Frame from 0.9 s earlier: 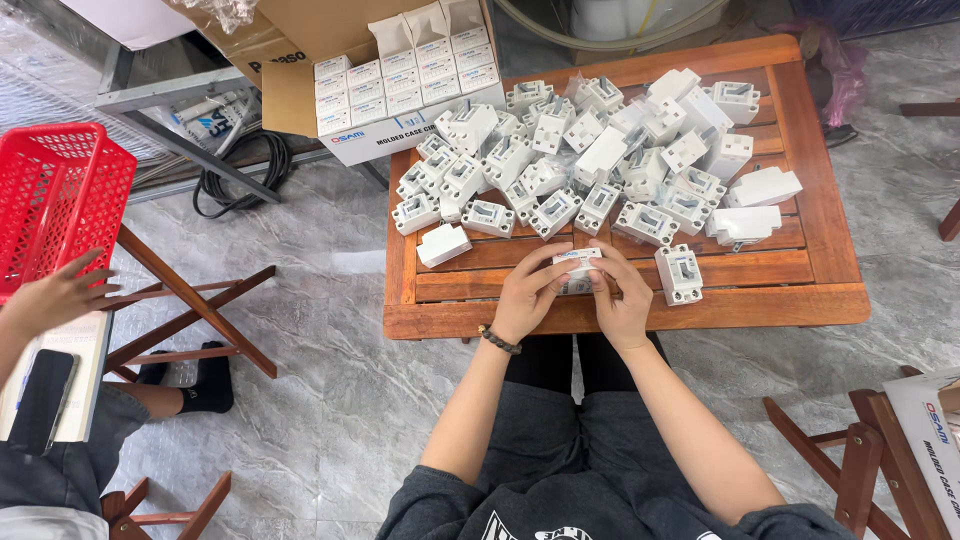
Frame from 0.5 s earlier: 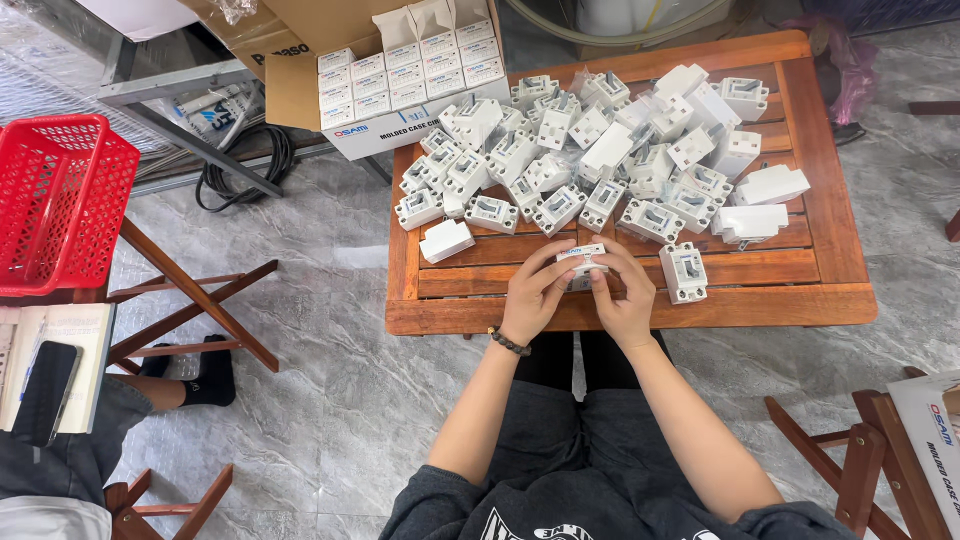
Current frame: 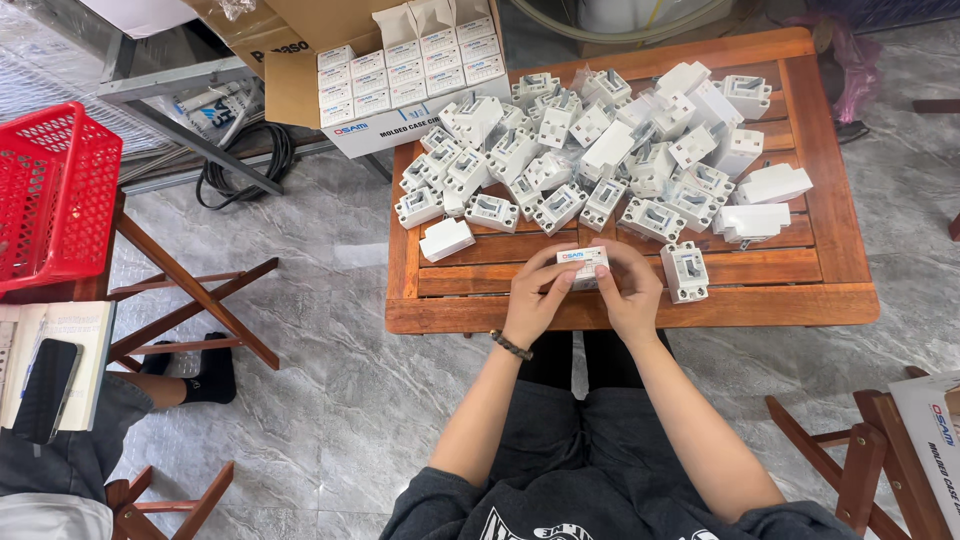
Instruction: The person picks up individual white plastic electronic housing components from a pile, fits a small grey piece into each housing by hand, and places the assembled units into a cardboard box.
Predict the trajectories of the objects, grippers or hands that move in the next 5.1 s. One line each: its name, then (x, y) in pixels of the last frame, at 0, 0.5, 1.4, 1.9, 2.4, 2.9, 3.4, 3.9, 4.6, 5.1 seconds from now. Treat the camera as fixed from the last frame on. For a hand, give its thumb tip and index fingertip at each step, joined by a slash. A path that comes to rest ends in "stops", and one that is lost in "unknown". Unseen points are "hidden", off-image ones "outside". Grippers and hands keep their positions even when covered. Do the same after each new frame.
small white printed product box: (582, 266) (577, 271) (361, 43) (355, 8) (351, 10) (355, 30) (352, 27) (355, 10) (357, 24) (358, 30)
small white box with open flap: (396, 27) (396, 27) (396, 27) (396, 27) (396, 27) (396, 27) (396, 27) (396, 27) (396, 27) outside
left hand: (571, 270)/(584, 260) (570, 288)/(576, 247) (333, 42)/(349, 16) (335, 26)/(343, 4) (331, 27)/(342, 2) (342, 60)/(344, 25) (340, 44)/(341, 12) (340, 24)/outside (372, 28)/(367, 32) (350, 10)/(355, 38)
right hand: (598, 263)/(602, 250) (600, 264)/(621, 227) (628, 278)/(610, 274) (622, 259)/(597, 265) (599, 255)/(593, 255) (597, 258)/(591, 257) (600, 256)/(592, 256) (606, 251)/(595, 251) (599, 248)/(586, 249) (588, 229)/(579, 233)

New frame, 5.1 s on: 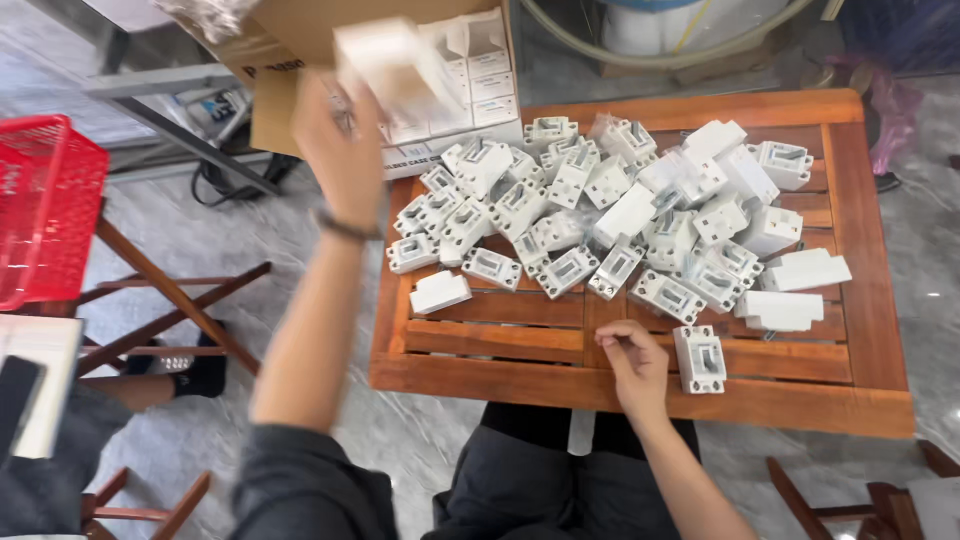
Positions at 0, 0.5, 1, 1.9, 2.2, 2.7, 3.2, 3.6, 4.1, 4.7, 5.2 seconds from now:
small white box with open flap: (393, 72) (566, 334) (574, 318) (559, 328) stops
white plastic circuit breaker housing: (439, 291) (439, 291) (439, 291) (588, 373) (576, 382) (585, 388) (598, 383) (597, 396) (596, 395) (581, 387) (585, 391)
left hand: (362, 91)/(365, 120) (542, 354)/(535, 343) (547, 362)/(538, 327) (576, 395)/(586, 388) (580, 398)/(572, 347) (590, 395)/(580, 379) (533, 399)/(578, 354) (558, 412)/(594, 374) (600, 424)/(602, 384) (580, 392)/(584, 359) (611, 403)/(588, 365)
right hand: (609, 336)/(598, 339) (575, 356)/(597, 324) (585, 348)/(595, 346) (618, 373)/(599, 341) (569, 404)/(578, 352) (564, 403)/(588, 373) (575, 398)/(616, 360) (567, 404)/(609, 374) (589, 389)/(606, 362) (614, 386)/(588, 362) (608, 391)/(580, 366)

